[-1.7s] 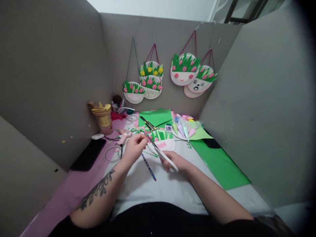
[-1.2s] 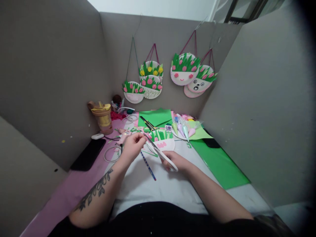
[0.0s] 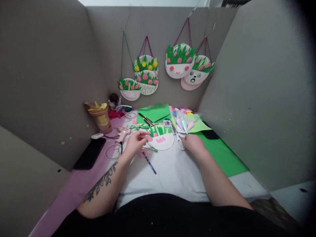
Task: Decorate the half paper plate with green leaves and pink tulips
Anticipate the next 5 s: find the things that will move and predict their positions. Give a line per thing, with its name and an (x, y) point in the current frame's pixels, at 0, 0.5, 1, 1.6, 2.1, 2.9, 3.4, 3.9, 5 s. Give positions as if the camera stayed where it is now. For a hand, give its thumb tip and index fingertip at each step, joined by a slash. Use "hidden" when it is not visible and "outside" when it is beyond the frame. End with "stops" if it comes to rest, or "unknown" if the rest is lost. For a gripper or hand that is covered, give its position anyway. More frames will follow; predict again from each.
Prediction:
pink paper tulip cutout: (149, 138) (157, 142) (158, 143) (159, 142) (162, 144) (163, 142) (160, 144) (160, 142) (168, 138)
left hand: (148, 139)/(148, 135) (155, 146)/(156, 138) (155, 145)/(154, 148) (158, 145)/(154, 148) (160, 147)/(159, 150) (159, 148)/(159, 150) (159, 145)/(158, 150) (160, 145)/(156, 142) (148, 164)/(151, 165)
right hand: (182, 138)/(185, 142) (156, 147)/(159, 150) (160, 144)/(158, 145) (160, 143)/(158, 141) (161, 144)/(162, 146) (161, 142)/(162, 144) (159, 144)/(160, 145) (160, 141)/(158, 142) (169, 137)/(169, 138)

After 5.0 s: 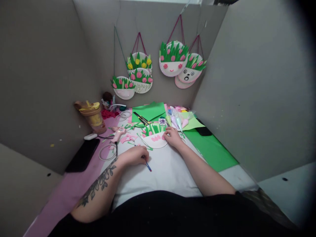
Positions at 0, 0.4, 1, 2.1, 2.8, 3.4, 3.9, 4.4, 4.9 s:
blue pencil: (147, 165) (145, 158) stops
pink paper tulip cutout: (162, 136) (157, 140) stops
pink paper tulip cutout: hidden hidden (147, 144) (147, 144) (148, 141) (152, 141) stops
left hand: (144, 163)/(147, 164) (143, 152)/(146, 152) (142, 150)/(143, 150) (141, 144)/(144, 145) (148, 142)/(146, 142) (152, 141)/(149, 140) (152, 141)/(151, 141) stops
right hand: (164, 135)/(164, 136) (162, 134)/(161, 135) (159, 137)/(158, 138) (164, 133)/(161, 130) (158, 138)/(155, 137) (155, 141)/(154, 141) stops

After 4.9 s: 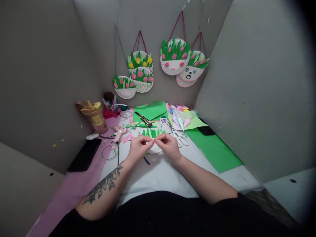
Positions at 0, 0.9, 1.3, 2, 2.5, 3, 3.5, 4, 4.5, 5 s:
white-handled scissors: (178, 136) (178, 136) (178, 136) (178, 136) (178, 136) (176, 135) (166, 137) (147, 142) (145, 146) (158, 134)
pink paper tulip cutout: (155, 140) (150, 139) (149, 139) (148, 137) (152, 140) (148, 137) (145, 135) (140, 132) (139, 131) (150, 141)
left hand: (153, 141)/(152, 143) (151, 138)/(144, 138) (150, 138)/(145, 137) (149, 137)/(148, 141) (152, 139)/(151, 143) (149, 137)/(148, 138) (145, 135)/(144, 138) (139, 132)/(140, 136) (138, 132)/(139, 135) (147, 137)/(148, 139)
right hand: (156, 140)/(158, 141) (157, 138)/(161, 137) (155, 140)/(157, 143) (153, 143)/(155, 145) (153, 142)/(154, 145) (179, 139)/(182, 137) unknown

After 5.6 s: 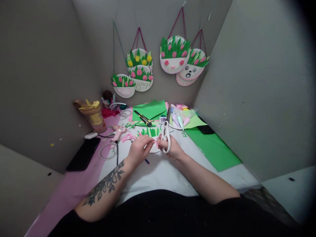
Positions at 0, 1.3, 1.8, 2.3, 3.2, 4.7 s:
white-handled scissors: (166, 128) (147, 146) stops
pink paper tulip cutout: (156, 140) hidden (136, 129) stops
right hand: (156, 142)/(160, 142) (145, 161)/(147, 157) (145, 161)/(147, 157) (145, 161)/(147, 157) (146, 160)/(148, 157) (146, 158)/(149, 155)

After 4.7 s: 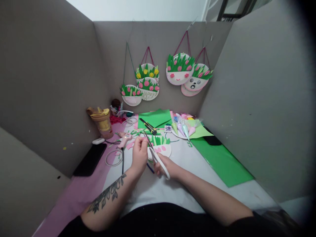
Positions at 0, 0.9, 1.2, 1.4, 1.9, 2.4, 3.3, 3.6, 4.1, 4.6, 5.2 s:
white-handled scissors: (154, 152) (155, 153) (156, 153) (157, 152) (157, 152) (159, 153) (159, 153) (166, 142) (178, 138) (180, 139) (180, 139)
pink paper tulip cutout: (145, 137) (147, 139) (147, 139) (148, 138) (148, 139) (147, 140) (148, 140) (147, 139) (153, 149) (161, 154) (163, 153)
left hand: (146, 139)/(146, 144) (147, 140)/(147, 144) (148, 140)/(147, 144) (148, 141)/(147, 145) (149, 140)/(146, 145) (149, 142)/(145, 145) (150, 141)/(146, 145) (149, 139)/(147, 143) (153, 152)/(155, 152) (157, 159)/(162, 159) (161, 157)/(164, 157)
right hand: (152, 166)/(154, 164) (154, 168)/(157, 163) (155, 167)/(157, 163) (157, 168)/(158, 163) (160, 167)/(160, 163) (161, 168)/(162, 164) (158, 168)/(160, 164) (162, 154)/(164, 152) (179, 142)/(184, 140) (168, 146)/(166, 147) (164, 151)/(166, 153)

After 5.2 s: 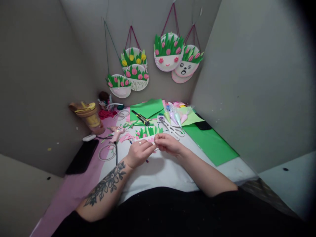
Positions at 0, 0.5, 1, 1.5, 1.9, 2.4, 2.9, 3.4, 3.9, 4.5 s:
pink paper tulip cutout: (155, 143) (142, 134) (139, 132) (151, 139) stops
left hand: (153, 147)/(156, 147) (141, 134)/(143, 135) (139, 133)/(140, 134) (151, 143)/(151, 144) (151, 141)/(149, 145) (152, 141)/(150, 145) (153, 142)/(150, 145) (154, 143)/(152, 146) (152, 140)/(151, 143) (152, 143)/(151, 146)
right hand: (155, 142)/(158, 143) (148, 152)/(148, 153) (140, 164)/(142, 164) (153, 140)/(153, 136) (155, 136)/(156, 133) (152, 138)/(154, 140) (153, 138)/(151, 138) (153, 139)/(153, 134) (153, 137)/(154, 137) (154, 138)/(154, 141)

